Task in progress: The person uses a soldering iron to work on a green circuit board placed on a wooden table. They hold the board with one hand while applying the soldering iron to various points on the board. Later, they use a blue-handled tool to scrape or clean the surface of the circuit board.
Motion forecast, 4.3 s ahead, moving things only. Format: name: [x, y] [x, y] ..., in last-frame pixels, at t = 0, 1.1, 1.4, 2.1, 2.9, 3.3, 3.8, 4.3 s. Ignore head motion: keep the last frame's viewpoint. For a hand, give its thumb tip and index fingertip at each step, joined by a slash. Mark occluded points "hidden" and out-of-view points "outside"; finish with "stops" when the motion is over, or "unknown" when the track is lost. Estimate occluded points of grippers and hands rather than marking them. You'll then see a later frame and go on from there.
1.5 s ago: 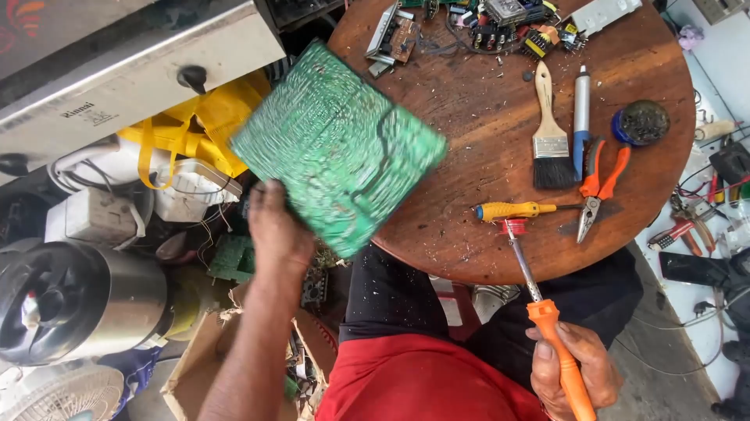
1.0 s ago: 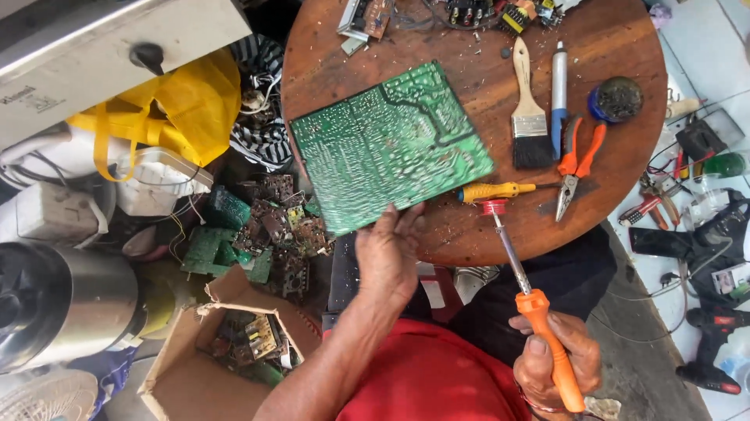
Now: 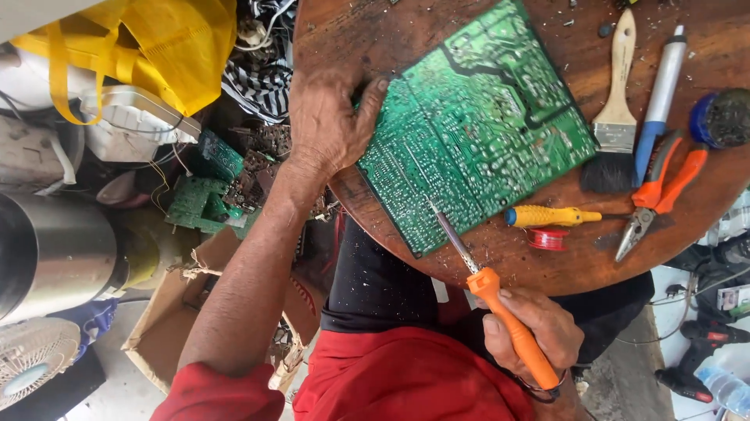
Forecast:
orange-handled soldering iron: [490, 290] [473, 285] [473, 285] [472, 284] [470, 281] [474, 279] [468, 280] [474, 275]
right hand: [488, 317]/[507, 300] [475, 310]/[488, 292] [473, 311]/[486, 291] [474, 309]/[484, 289] [471, 306]/[481, 285] [476, 305]/[487, 284] [468, 304]/[479, 285] [477, 302]/[490, 282]

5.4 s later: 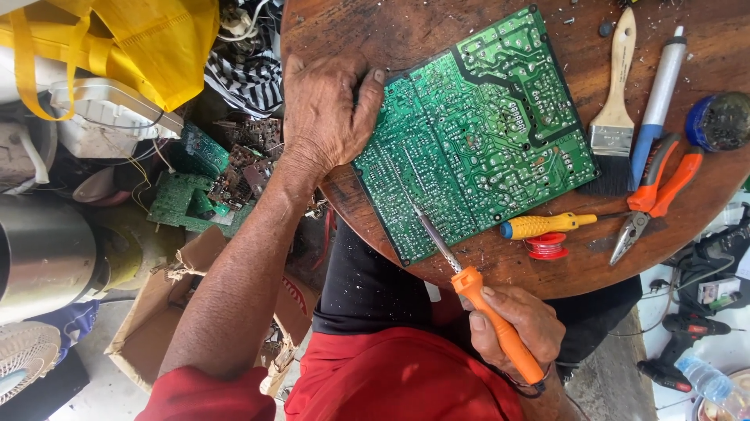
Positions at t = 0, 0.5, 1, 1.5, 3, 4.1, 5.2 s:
orange-handled soldering iron: [472, 288] [471, 291] [466, 281] [464, 276] [456, 263] [456, 268] [460, 272]
right hand: [476, 314]/[486, 294] [475, 319]/[486, 297] [467, 306]/[480, 288] [469, 301]/[480, 283] [461, 288]/[471, 270] [458, 293]/[468, 275] [462, 297]/[474, 279]

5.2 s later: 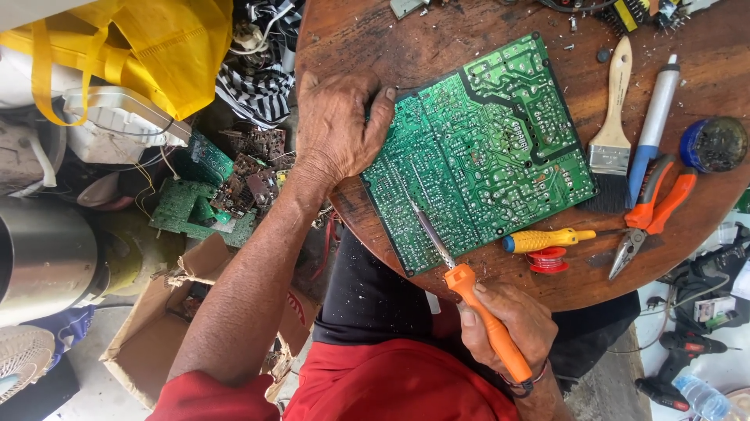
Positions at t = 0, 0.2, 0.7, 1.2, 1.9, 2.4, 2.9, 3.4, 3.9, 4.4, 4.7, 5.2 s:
orange-handled soldering iron: [464, 284] [464, 283] [466, 285] [465, 287] [466, 291] [467, 294] [469, 297] [470, 299] [467, 270] [453, 258] stops
right hand: [467, 309]/[478, 291] [466, 308]/[477, 292] [471, 312]/[481, 293] [467, 313]/[476, 294] [467, 316]/[478, 300] [470, 321]/[479, 302] [472, 323]/[481, 305] [474, 326]/[484, 306] [470, 298]/[482, 279] [455, 283]/[466, 266] [453, 285]/[464, 267] [449, 287]/[461, 268]

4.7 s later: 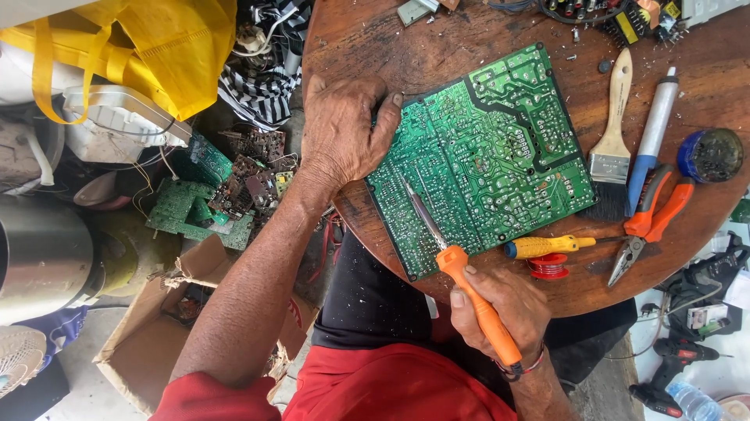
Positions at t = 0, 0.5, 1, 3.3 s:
left hand: [398, 98]/[377, 117] [396, 97]/[376, 117] [398, 96]/[376, 118] [78, 386]/[44, 373]

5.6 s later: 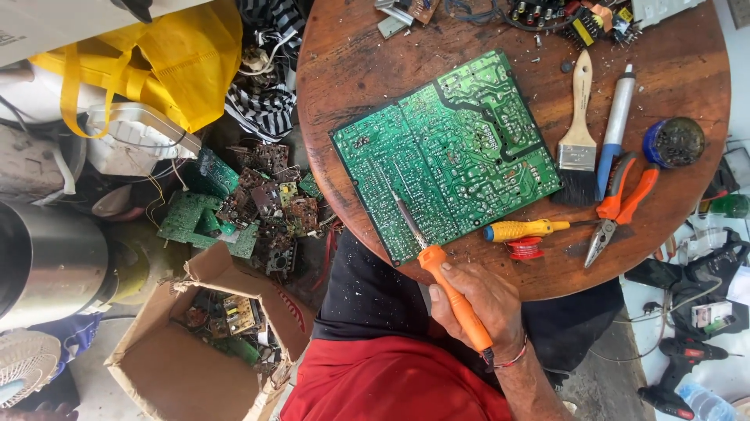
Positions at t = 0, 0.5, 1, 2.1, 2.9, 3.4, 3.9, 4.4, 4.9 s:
orange-handled soldering iron: [436, 264] [436, 268] [437, 268] [439, 269] [434, 269] [436, 270] [438, 275] [439, 276] [442, 280]
right hand: [434, 288]/[445, 268] [434, 290]/[444, 270] [436, 292]/[447, 272] [435, 293]/[446, 275] [432, 293]/[444, 277] [435, 294]/[447, 276] [438, 297]/[449, 279] [439, 300]/[451, 281] [443, 305]/[453, 287]

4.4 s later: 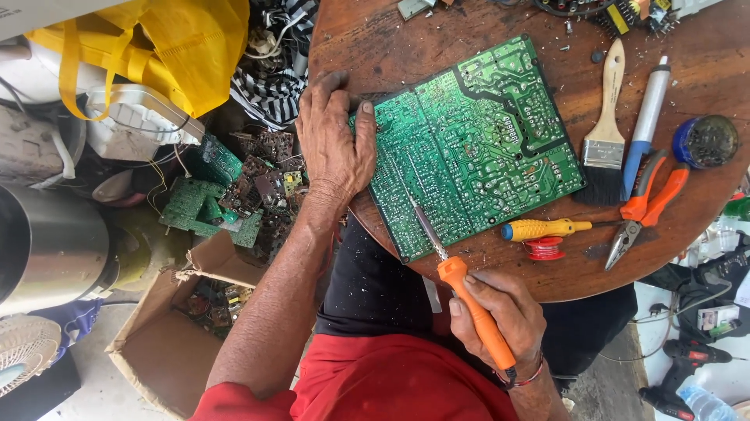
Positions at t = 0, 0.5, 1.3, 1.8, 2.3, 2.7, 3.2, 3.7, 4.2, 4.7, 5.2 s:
orange-handled soldering iron: [456, 276] [459, 280] [444, 239] [440, 238] [439, 247] [433, 248] [433, 251] [437, 263] [442, 271] [446, 280] [449, 283]
right hand: [455, 301]/[468, 282] [458, 306]/[470, 287] [443, 261]/[455, 243] [441, 261]/[453, 242] [436, 271]/[450, 253] [429, 272]/[440, 253] [425, 276]/[438, 255] [433, 286]/[446, 267] [438, 296]/[452, 276] [442, 305]/[456, 284] [444, 307]/[459, 288]

